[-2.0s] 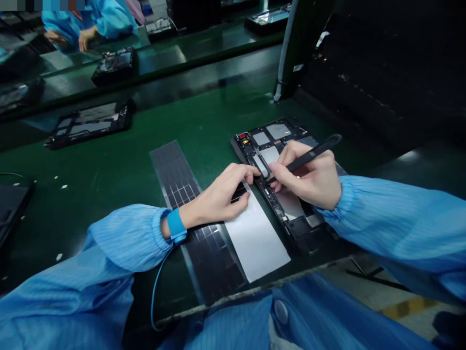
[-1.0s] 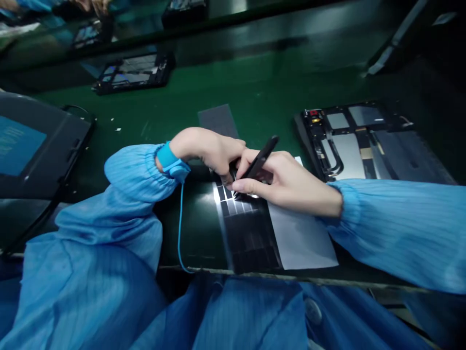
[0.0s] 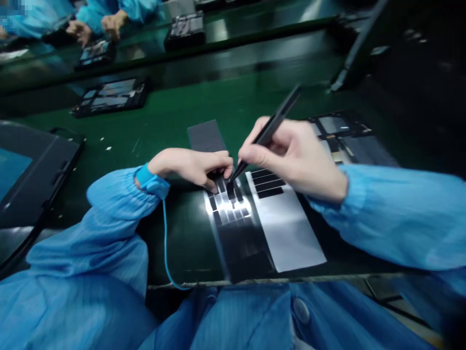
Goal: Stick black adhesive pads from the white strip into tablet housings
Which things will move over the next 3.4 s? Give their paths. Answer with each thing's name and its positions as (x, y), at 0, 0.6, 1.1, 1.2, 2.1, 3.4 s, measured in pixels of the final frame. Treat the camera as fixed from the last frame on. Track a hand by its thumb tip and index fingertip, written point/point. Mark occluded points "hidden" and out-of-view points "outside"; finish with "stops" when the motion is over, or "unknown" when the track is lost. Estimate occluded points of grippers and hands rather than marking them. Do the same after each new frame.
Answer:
black tweezers: (267, 132) (322, 132) (329, 128) (329, 129) (330, 126) (387, 98)
open black tablet housing: (346, 151) (346, 151) (346, 151) (346, 151) (346, 151) (386, 179)
small black adhesive pad: (230, 188) (300, 172) (302, 173) (302, 174) hidden hidden
left hand: (224, 182)/(225, 173) (295, 193)/(294, 189) (294, 193)/(296, 197) (293, 193)/(296, 199) (288, 204)/(298, 212) (331, 103)/(305, 108)
right hand: (236, 157)/(247, 155) (302, 136)/(310, 147) (305, 133)/(320, 143) (305, 133)/(319, 143) (309, 131)/(319, 136) (383, 91)/(397, 109)

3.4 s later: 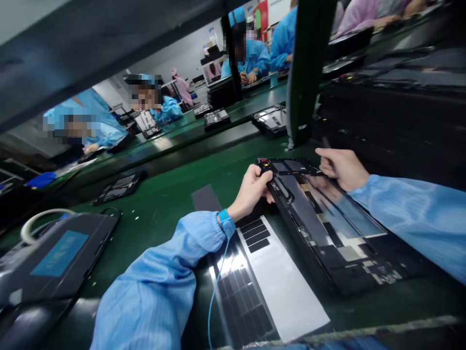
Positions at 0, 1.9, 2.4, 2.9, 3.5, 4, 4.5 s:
black tweezers: (323, 156) hidden (308, 175) (293, 193) (276, 214) (300, 187) (299, 192)
open black tablet housing: (331, 219) (170, 175) stops
open black tablet housing: (273, 120) (259, 125) (263, 166) (301, 211) stops
black adhesive strip: hidden hidden hidden hidden (261, 232) (279, 214) (276, 212)
left hand: (276, 170)/(263, 174) (263, 247)/(251, 245) (259, 242)/(245, 239) (257, 237)/(254, 231) (256, 235)/(255, 233) (263, 229)/(262, 222) (262, 228)/(267, 219)
right hand: (319, 152)/(332, 162) (250, 131)/(248, 136) (289, 184)/(301, 187) (358, 224)/(349, 266) (262, 229)/(267, 229) (277, 196)/(293, 199) (276, 201)/(289, 206)

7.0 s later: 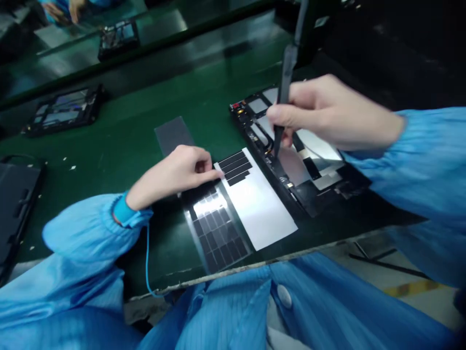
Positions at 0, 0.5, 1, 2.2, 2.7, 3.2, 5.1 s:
black tweezers: (284, 97) (263, 104) (263, 101) (267, 97) (337, 63) (321, 81) hidden
open black tablet housing: (299, 151) (299, 151) (299, 151) (299, 151) (312, 152) (289, 124) (69, 63)
open black tablet housing: hidden outside outside outside outside outside (248, 10)
small black adhesive pad: (275, 165) (262, 146) (262, 147) hidden hidden hidden hidden
left hand: (224, 176)/(208, 178) (252, 176)/(249, 168) (252, 177)/(257, 177) (259, 192)/(267, 190) (259, 122)/(235, 150) (227, 42)/(228, 69) (244, 193)/(241, 180)
right hand: (260, 114)/(268, 128) (247, 114)/(259, 123) (248, 109)/(257, 121) (251, 101)/(259, 112) (306, 69)/(327, 93) (307, 65)/(319, 93) (246, 15)/(245, 26)

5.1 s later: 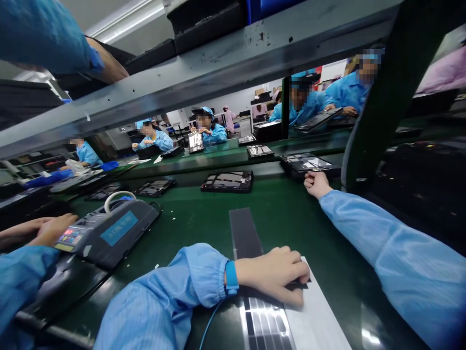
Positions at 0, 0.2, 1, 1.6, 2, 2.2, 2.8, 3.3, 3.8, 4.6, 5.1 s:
black tweezers: hidden hidden outside (315, 250) (341, 224) (343, 228) (338, 233) (345, 229) (346, 227) (339, 227) (338, 225)
open black tablet housing: (306, 165) (302, 173) (344, 255) stops
black adhesive strip: hidden hidden hidden (293, 270) (314, 250) (312, 248) (310, 243) (314, 247) stops
left hand: (302, 301)/(299, 283) (302, 300)/(298, 283) (294, 272)/(293, 266) (289, 271)/(290, 261) (293, 267)/(295, 260) (297, 247)/(293, 242) (291, 253)/(300, 246) (287, 253)/(298, 257) (289, 255)/(301, 260) (292, 254)/(306, 261) (292, 253)/(303, 250)
right hand: (304, 167)/(302, 169) (287, 179)/(282, 182) (438, 297)/outside (300, 263)/(301, 261) (312, 234)/(324, 238) (316, 226)/(331, 235) (312, 237)/(326, 246) (316, 230)/(332, 241) (317, 227)/(333, 238) (314, 228)/(329, 236) (314, 228)/(330, 235)

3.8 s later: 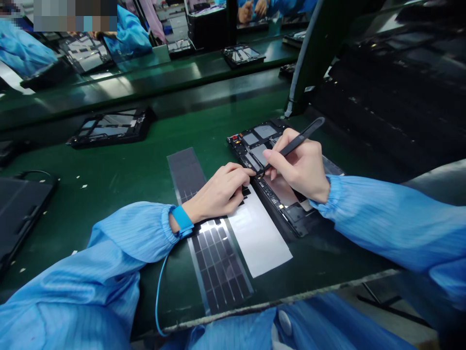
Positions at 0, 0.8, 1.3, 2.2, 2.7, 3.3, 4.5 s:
black tweezers: (293, 146) (285, 147) (283, 145) (289, 142) (282, 145) (281, 146) (285, 143)
left hand: (236, 189)/(247, 191) (238, 188)/(251, 191) (238, 187)/(248, 182) (238, 186)/(246, 185) (238, 188)/(251, 183) (239, 186)/(250, 184) (240, 187)/(255, 181)

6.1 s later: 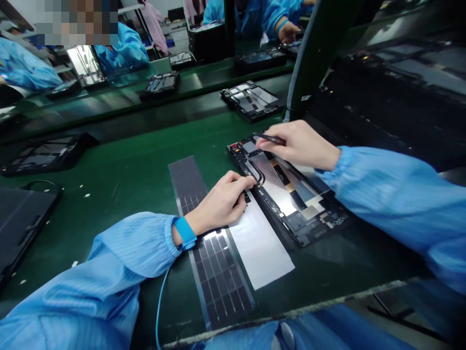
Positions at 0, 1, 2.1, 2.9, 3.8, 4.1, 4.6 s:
black tweezers: hidden (244, 133) (257, 147) (257, 155) (267, 172) (216, 216) (203, 220)
left hand: (240, 197)/(256, 189) (244, 199)/(263, 182) (247, 200)/(264, 181) (248, 199)/(263, 182) (206, 204)/(207, 202) (202, 235)/(206, 218) (195, 239)/(204, 218)

